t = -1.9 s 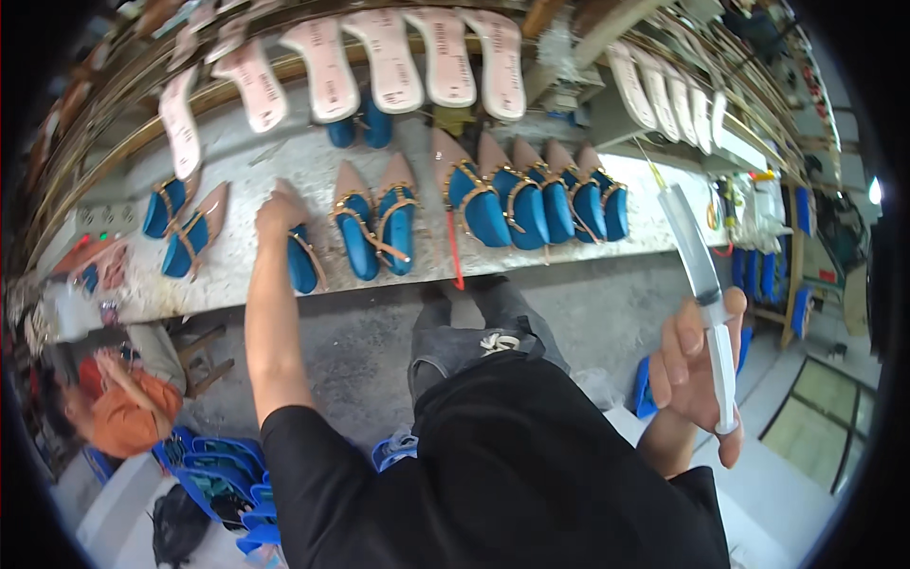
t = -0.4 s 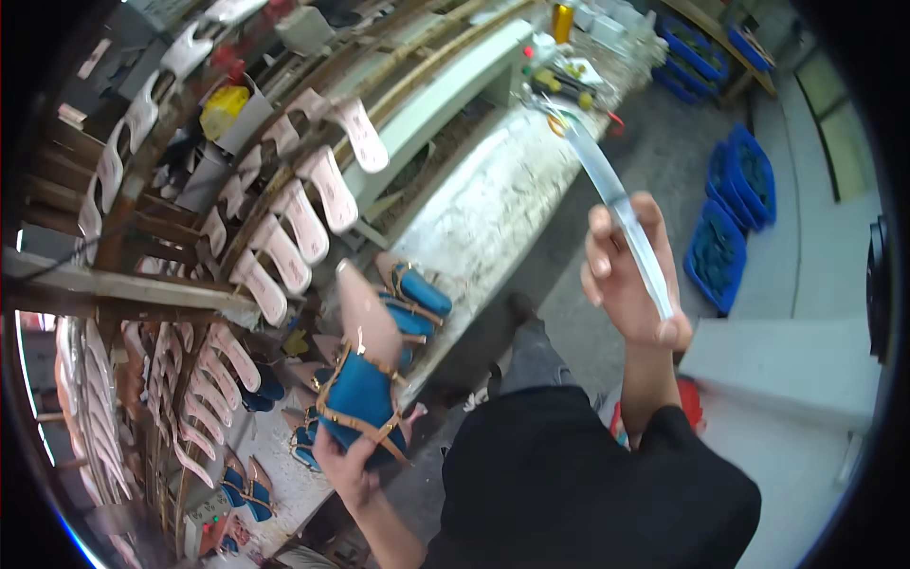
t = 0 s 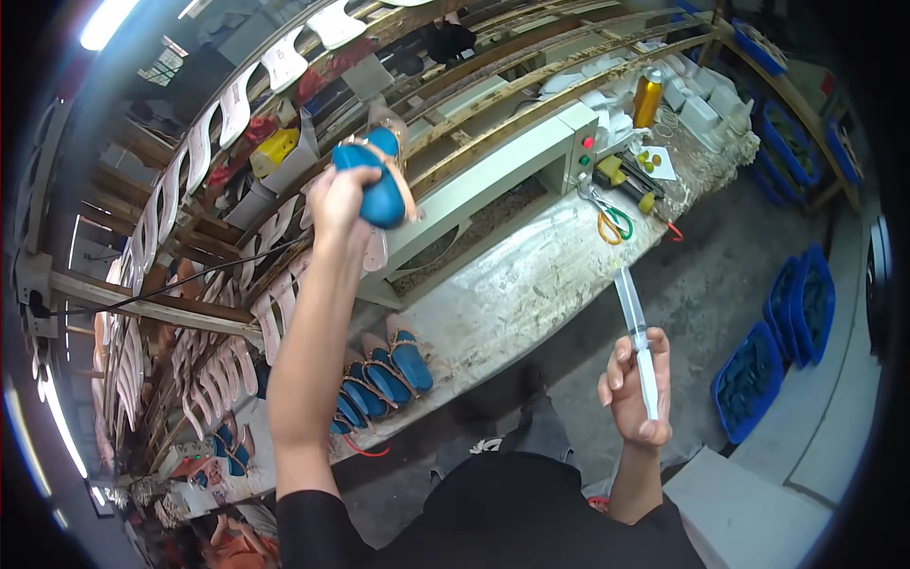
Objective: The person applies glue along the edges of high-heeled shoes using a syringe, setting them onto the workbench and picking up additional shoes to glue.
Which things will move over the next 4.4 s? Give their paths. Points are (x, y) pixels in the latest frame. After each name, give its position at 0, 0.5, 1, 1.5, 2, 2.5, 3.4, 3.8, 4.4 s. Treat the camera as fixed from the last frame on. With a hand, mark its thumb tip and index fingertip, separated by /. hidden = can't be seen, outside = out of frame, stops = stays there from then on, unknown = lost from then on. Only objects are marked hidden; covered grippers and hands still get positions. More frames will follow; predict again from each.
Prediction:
clear glue syringe: (634, 320) (629, 288) (603, 289) (406, 343) (249, 422) (203, 440) (268, 477) (216, 450) (238, 497)
pink studded shoe on blue last: (375, 171) (382, 149) (371, 150) stops
pink studded shoe on blue last: (285, 441) (285, 441) (285, 441) (288, 436) (303, 430) (282, 478) (302, 440) (270, 456) (253, 457)
left hand: (371, 172)/(365, 156) (382, 133)/(372, 139) (392, 153)/(358, 137) (297, 455)/(289, 452) (299, 439)/(300, 443) (270, 507)/(264, 493) (283, 444)/(292, 433) (251, 472)/(254, 448) (222, 473)/(230, 451)
right hand: (649, 431)/(652, 322) (657, 388)/(645, 293) (645, 408)/(629, 292) (473, 481)/(442, 334) (266, 513)/(266, 419) (229, 507)/(215, 429) (292, 537)/(269, 493) (264, 512)/(212, 476) outside/(225, 530)

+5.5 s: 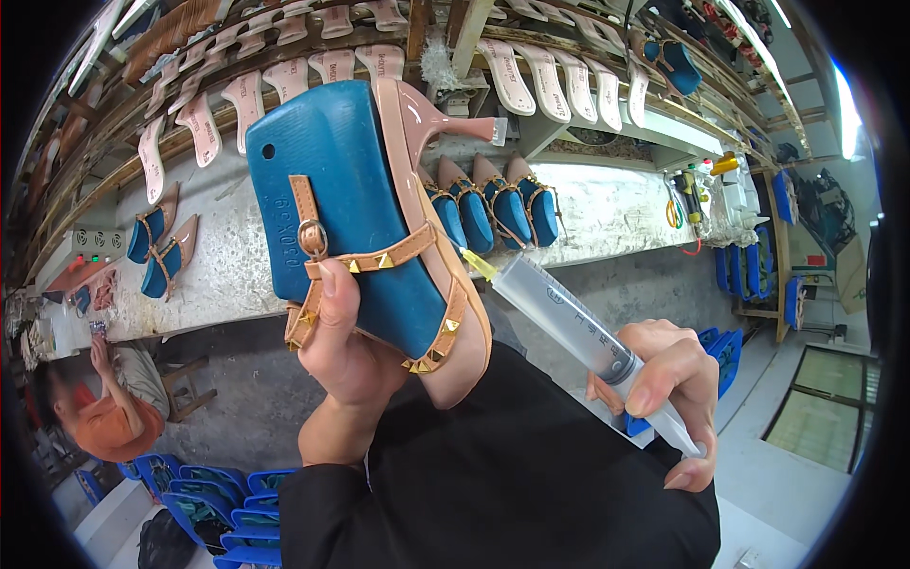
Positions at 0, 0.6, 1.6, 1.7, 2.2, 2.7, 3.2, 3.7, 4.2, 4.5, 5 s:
clear glue syringe: (583, 334) (559, 329) (568, 339) (567, 339) (563, 351) (558, 357) (562, 355) (557, 360) (559, 366) (559, 369) (653, 320)
pink studded shoe on blue last: (373, 235) (358, 230) (334, 234) (331, 234) (314, 235) (314, 248) (329, 244) (321, 226) (309, 223) (303, 224) (310, 222)
left hand: (304, 268)/(345, 202) (287, 254)/(339, 200) (268, 258)/(304, 202) (271, 257)/(309, 204) (269, 261)/(294, 211) (248, 261)/(270, 210) (281, 237)/(292, 193) (266, 212)/(270, 184) (254, 208)/(258, 182) (248, 210)/(252, 186) (263, 226)/(298, 175)
right hand: (663, 486)/(632, 405) (644, 485)/(610, 403) (694, 468)/(630, 384) (693, 469)/(626, 389) (688, 474)/(624, 397) (675, 479)/(613, 402) (673, 480)/(617, 402) (671, 476)/(610, 405) (670, 474)/(609, 408) (670, 478)/(608, 411) (705, 495)/(713, 394)

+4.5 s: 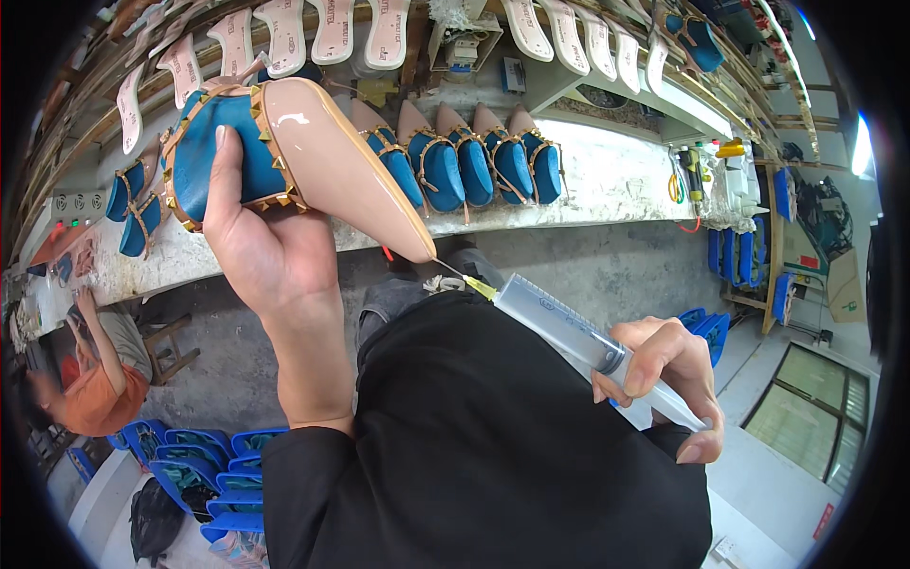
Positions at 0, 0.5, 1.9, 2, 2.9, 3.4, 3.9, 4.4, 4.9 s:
clear glue syringe: (577, 334) (686, 287) (612, 316) (611, 313) (680, 159) (687, 128) (710, 251) (667, 220) (666, 219)
pink studded shoe on blue last: (284, 156) (291, 143) (324, 147) (322, 145) (532, 159) (563, 163) (534, 137) (513, 120) (508, 121)
left hand: (221, 140)/(228, 115) (232, 150)/(280, 89) (287, 185)/(321, 121) (283, 180)/(314, 120) (481, 190)/(510, 184) (529, 216)/(549, 123) (522, 223)/(510, 42) (502, 214)/(484, 32) (499, 215)/(478, 36)
right hand: (689, 464)/(632, 386) (721, 485)/(750, 377) (704, 475)/(670, 390) (714, 469)/(671, 381) (589, 172)/(701, 133) (581, 160)/(687, 110) (678, 461)/(729, 362) (671, 414)/(701, 323) (674, 416)/(700, 322)

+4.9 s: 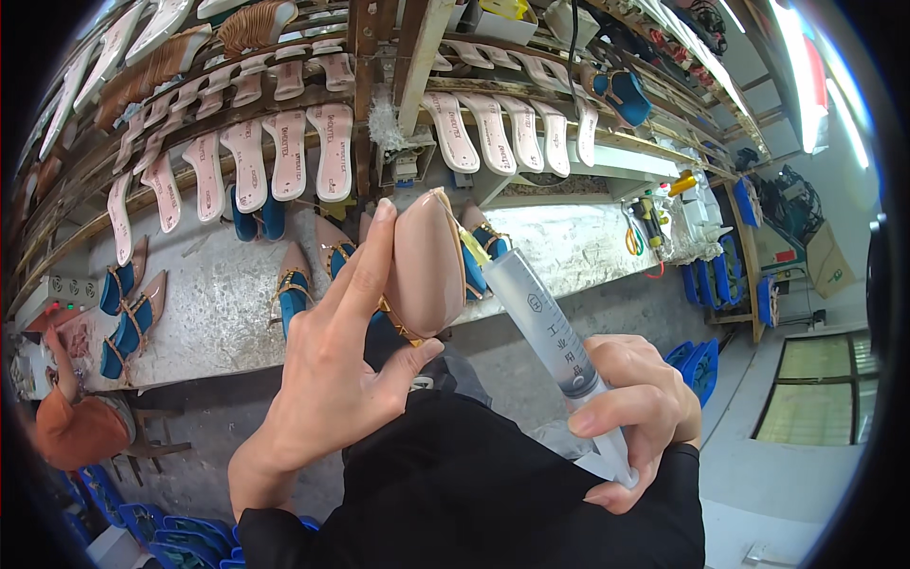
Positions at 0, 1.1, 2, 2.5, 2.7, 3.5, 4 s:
clear glue syringe: (552, 336) (552, 336) (527, 368) (516, 378) (508, 377) (492, 373) (491, 372)
pink studded shoe on blue last: (419, 273) (403, 280) (342, 295) (325, 318) (324, 322) (302, 318) (295, 312)
left hand: (426, 345)/(385, 207) (428, 354)/(363, 212) (386, 360)/(309, 211) (300, 351)/(275, 230) (284, 348)/(266, 239) (251, 325)/(236, 239) (239, 317)/(228, 238)
right hand: (589, 485)/(573, 421) (643, 497)/(601, 414) (650, 503)/(600, 423) (644, 506)/(580, 433) (636, 509)/(574, 436) (620, 508)/(553, 421) (621, 505)/(548, 418)

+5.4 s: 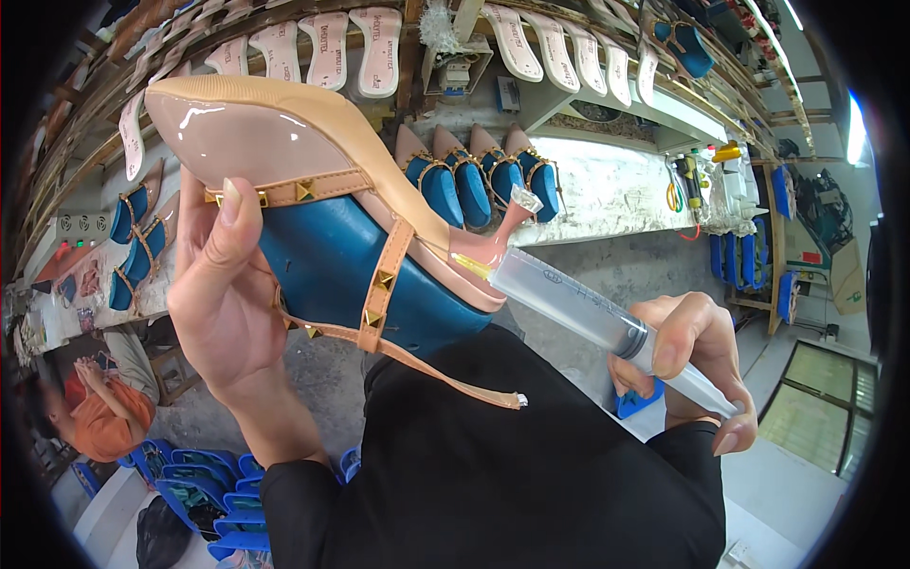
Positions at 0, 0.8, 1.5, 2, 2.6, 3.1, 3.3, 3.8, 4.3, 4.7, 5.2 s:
clear glue syringe: (590, 313) (596, 327) (732, 204) (656, 246) (619, 246) (707, 225) (752, 228) (763, 216) (750, 202) (761, 202) (759, 184)
pink studded shoe on blue last: (330, 206) (327, 212) (319, 300) (386, 333) (432, 306) (471, 291) (571, 242) (725, 85) (661, 47) (712, 65) (712, 65)
left hand: (227, 191)/(229, 130) (233, 203)/(223, 134) (321, 288)/(265, 245) (394, 321)/(351, 304) (444, 302)/(401, 283) (496, 312)/(453, 269) (597, 261)/(595, 201) (726, 86)/(707, 67) (666, 45)/(653, 35) (712, 56)/(706, 37) (626, 236)/(616, 228)
right hand: (727, 459)/(665, 354) (748, 440)/(670, 355) (784, 364)/(768, 214) (727, 337)/(674, 246) (691, 337)/(640, 247) (750, 320)/(719, 228) (770, 310)/(759, 231) (777, 267)/(762, 224) (770, 251)/(751, 212) (780, 254)/(762, 211) (785, 252)/(763, 188)

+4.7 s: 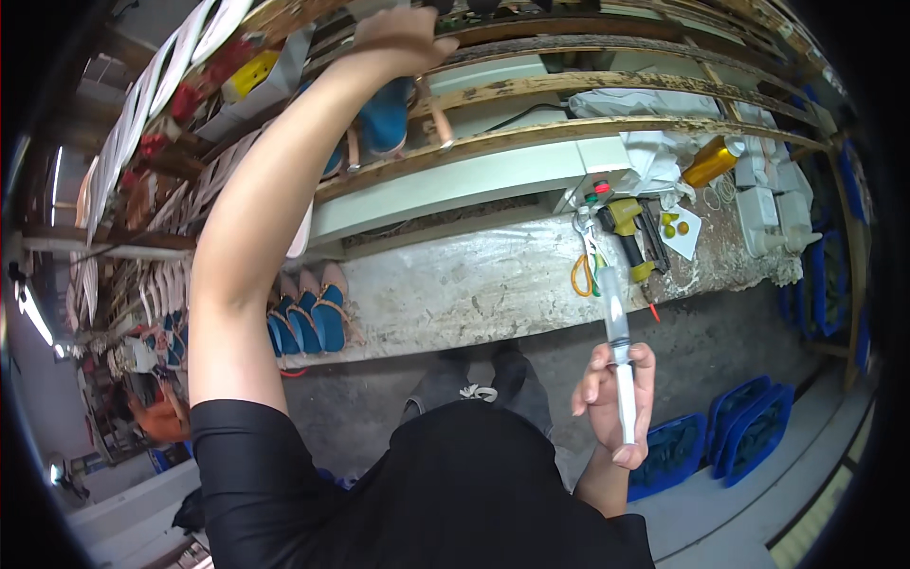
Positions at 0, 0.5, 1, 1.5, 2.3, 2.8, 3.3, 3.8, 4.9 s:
clear glue syringe: (616, 324) (419, 339) (209, 357) (144, 349) (162, 374) (144, 360) (150, 366) (163, 420) (165, 422)
pink studded shoe on blue last: (235, 334) (235, 334) (243, 325) (179, 386) (204, 360) (165, 375) (171, 380) (157, 382) (161, 379)
left hand: (446, 46)/(426, 21) (338, 380)/(336, 371) (244, 337)/(238, 334) (197, 401)/(192, 386) (192, 359)/(201, 346) (157, 382)/(175, 357) (165, 378)/(179, 364) (147, 392)/(152, 373) (151, 391)/(156, 371)
right hand: (618, 464)/(634, 341) (465, 500)/(454, 343) (204, 438)/(219, 362) (157, 407)/(152, 345) (184, 430)/(161, 392) (176, 407)/(140, 378) (177, 413)/(147, 383) (166, 480)/(151, 447) (164, 481)/(153, 446)

